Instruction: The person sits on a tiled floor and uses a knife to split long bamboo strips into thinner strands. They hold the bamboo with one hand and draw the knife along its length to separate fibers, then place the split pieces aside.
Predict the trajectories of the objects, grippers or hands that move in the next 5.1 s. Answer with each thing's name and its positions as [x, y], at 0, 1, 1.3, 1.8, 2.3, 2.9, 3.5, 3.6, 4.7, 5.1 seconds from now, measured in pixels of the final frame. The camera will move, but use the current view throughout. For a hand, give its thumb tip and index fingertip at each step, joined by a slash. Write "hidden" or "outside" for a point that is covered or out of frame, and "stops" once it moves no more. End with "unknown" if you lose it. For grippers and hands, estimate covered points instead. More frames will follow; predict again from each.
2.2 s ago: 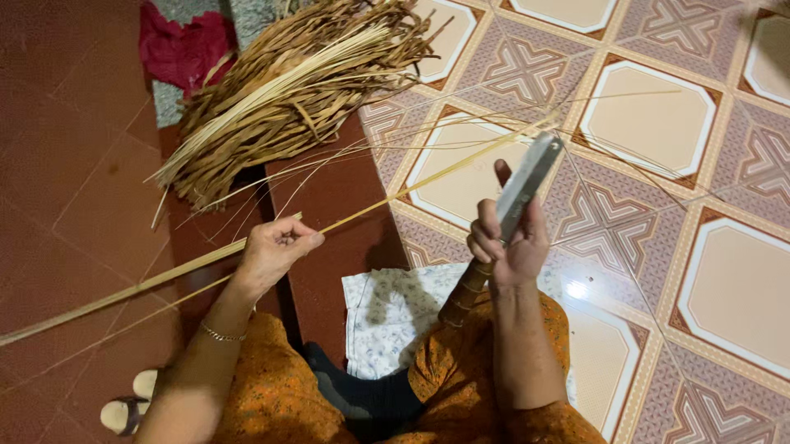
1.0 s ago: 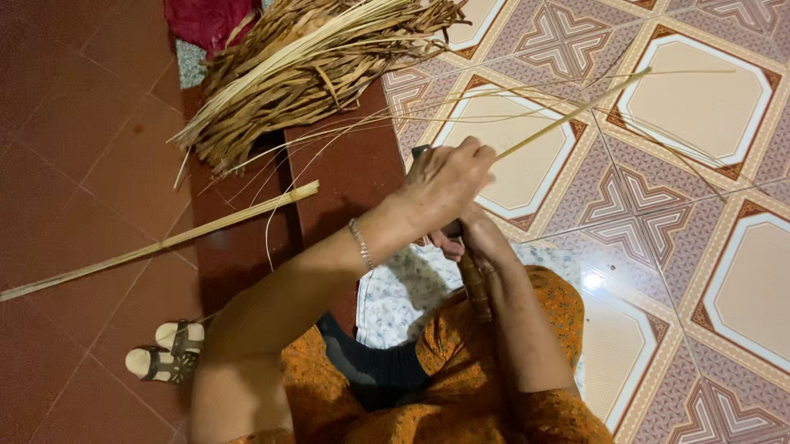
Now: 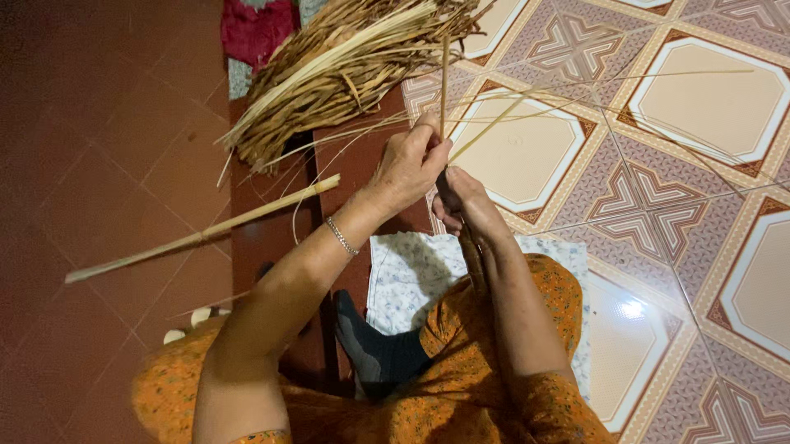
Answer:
knife with wooden handle: [459, 220] [470, 198] [455, 197] [428, 209] [381, 251] [403, 229] [445, 206] [450, 205] [383, 242] [384, 241]
long thin bamboo strip: [426, 176] [364, 205] [346, 207] [346, 201] [377, 198] [359, 206] [334, 213] [336, 211] [363, 205] [370, 206]
left hand: [446, 141]/[436, 139] [235, 141]/[236, 143] [218, 137]/[218, 134] [266, 124]/[274, 118] [385, 169]/[364, 131] [342, 165]/[348, 173] [221, 144]/[232, 147] [215, 141]/[227, 145] [361, 143]/[356, 115] [353, 216]/[358, 219]
right hand: [452, 165]/[438, 184] [480, 152]/[450, 163] [466, 155]/[437, 160] [446, 174]/[418, 172] [373, 212]/[362, 226] [397, 185]/[382, 195] [452, 164]/[432, 175] [459, 161]/[436, 172] [373, 203]/[363, 218] [380, 201]/[366, 218]

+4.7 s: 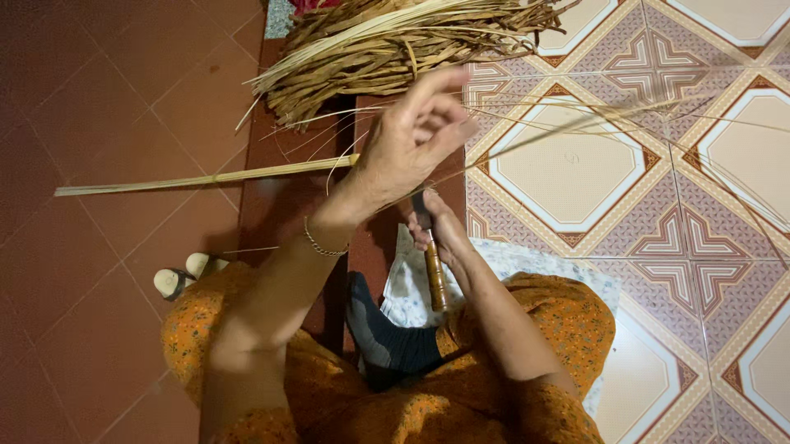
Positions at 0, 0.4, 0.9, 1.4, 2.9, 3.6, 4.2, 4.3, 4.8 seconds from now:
knife with wooden handle: [428, 234] [430, 233] [426, 237] [423, 235] [466, 215] [461, 221] [529, 219] [526, 220] [533, 221]
long thin bamboo strip: [417, 191] [420, 193] [418, 200] [418, 199] [382, 202] [460, 175] [528, 173] [536, 170] [549, 171]
left hand: [457, 132]/[457, 100] [398, 198]/[401, 202] [404, 207]/[406, 210] [404, 199]/[401, 194] [338, 119]/[350, 128] [512, 82]/[500, 104] [637, 38]/[639, 29] [654, 47]/[654, 37] [610, 112]/[615, 112]
right hand: [428, 191]/[414, 204] [437, 192]/[417, 205] [433, 193]/[411, 227] [429, 198]/[410, 207] [475, 180]/[457, 181] [467, 177]/[447, 191] [555, 169]/[518, 174] [554, 169]/[519, 178] [558, 175]/[531, 183]

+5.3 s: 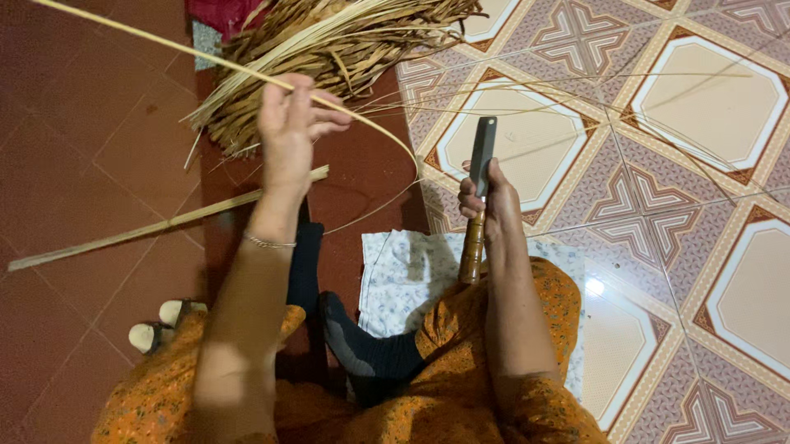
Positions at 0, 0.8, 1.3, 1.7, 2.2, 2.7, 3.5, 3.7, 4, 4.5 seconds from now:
knife with wooden handle: [478, 200] [484, 204] [458, 200] [356, 246] [373, 238] [410, 204] [409, 219] [408, 221] [404, 218] [392, 236]
long thin bamboo strip: [417, 180] [356, 208] [330, 223] [343, 208] [367, 211] [384, 170] [393, 176] [395, 179] [398, 178] [411, 169]
left hand: [299, 85]/[309, 81] [97, 95]/[106, 85] [45, 63]/[56, 54] [97, 69]/[107, 63] [355, 76]/[320, 13] [349, 179]/[354, 186] [365, 195]/[363, 198] [367, 198]/[365, 200] [365, 190]/[364, 192] [412, 174]/[412, 180]
right hand: [495, 159]/[468, 166] [503, 168]/[479, 175] [472, 165]/[448, 171] [357, 210]/[344, 220] [369, 204]/[358, 216] [408, 162]/[380, 163] [407, 173]/[371, 185] [406, 175]/[373, 188] [406, 174]/[375, 187] [386, 199]/[377, 218]

